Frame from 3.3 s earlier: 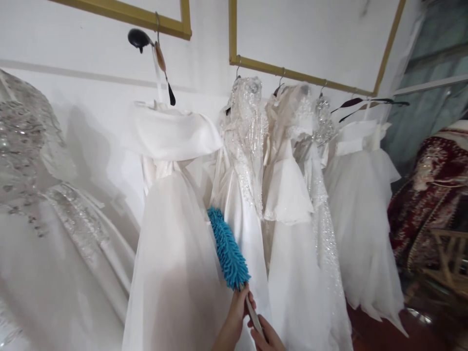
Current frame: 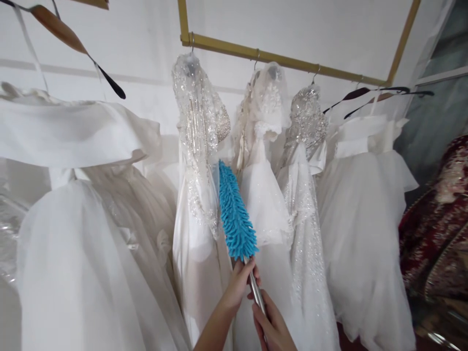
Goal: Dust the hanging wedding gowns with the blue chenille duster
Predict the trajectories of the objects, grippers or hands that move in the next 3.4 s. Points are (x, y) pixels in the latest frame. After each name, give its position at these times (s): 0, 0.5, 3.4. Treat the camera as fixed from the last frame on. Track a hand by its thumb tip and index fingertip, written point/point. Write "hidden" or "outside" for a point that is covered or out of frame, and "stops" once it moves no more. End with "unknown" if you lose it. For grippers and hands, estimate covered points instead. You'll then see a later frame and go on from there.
blue chenille duster: (238, 228) (236, 254) (311, 228)
left hand: (256, 259)/(255, 264) (251, 276)/(250, 284) (335, 247)/(331, 255)
right hand: (252, 299)/(246, 294) (247, 312)/(244, 311) unknown

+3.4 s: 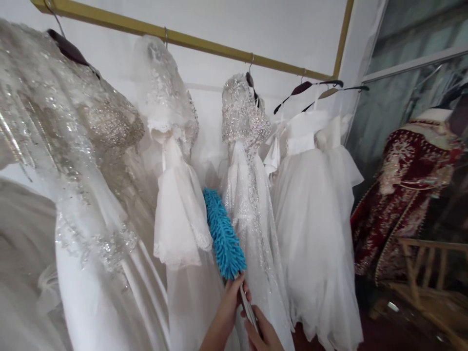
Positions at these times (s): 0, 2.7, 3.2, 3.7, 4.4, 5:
blue chenille duster: (228, 248) (282, 221) (278, 230) (278, 221) (276, 242) (276, 209)
left hand: (245, 272)/(245, 280) (299, 247)/(300, 260) (294, 247)/(294, 257) (295, 237)/(295, 248) (291, 259)/(290, 268) (291, 227)/(292, 236)

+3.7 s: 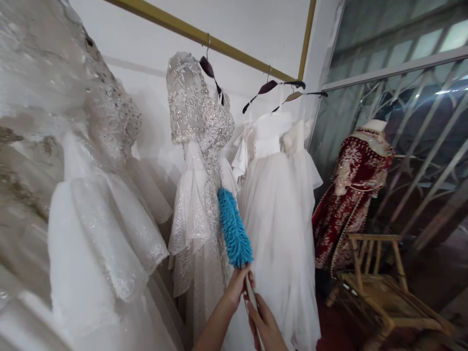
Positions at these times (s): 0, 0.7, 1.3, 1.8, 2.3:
blue chenille duster: (236, 242) (235, 264) (232, 228) (235, 264) (232, 234)
left hand: (252, 263)/(253, 276) (249, 287)/(249, 297) (247, 254)/(248, 264) (249, 287)/(248, 297) (247, 259)/(247, 269)
right hand: (248, 299)/(245, 292) (247, 318)/(244, 316) (245, 291)/(240, 281) (247, 321)/(242, 319) (243, 297)/(240, 290)

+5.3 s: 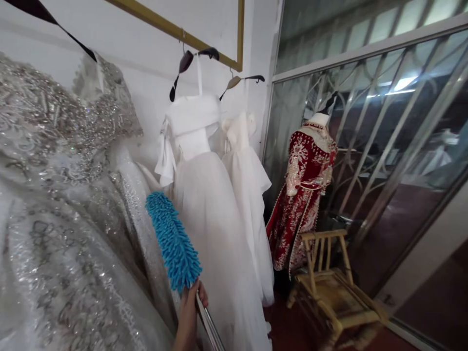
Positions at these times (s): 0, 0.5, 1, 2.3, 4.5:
blue chenille duster: hidden (179, 250) (196, 248) (207, 235) (202, 257)

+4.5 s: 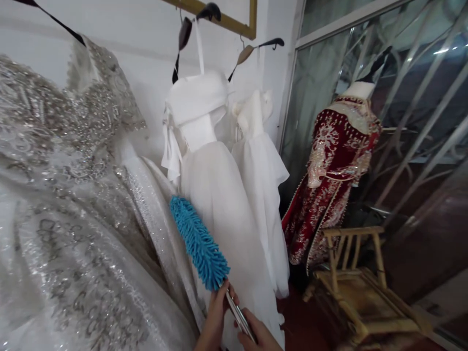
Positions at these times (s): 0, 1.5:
blue chenille duster: (206, 256) (246, 234)
left hand: (230, 280)/(231, 293) (274, 243)/(276, 254)
right hand: (241, 335)/(235, 327) (295, 279)/(289, 277)

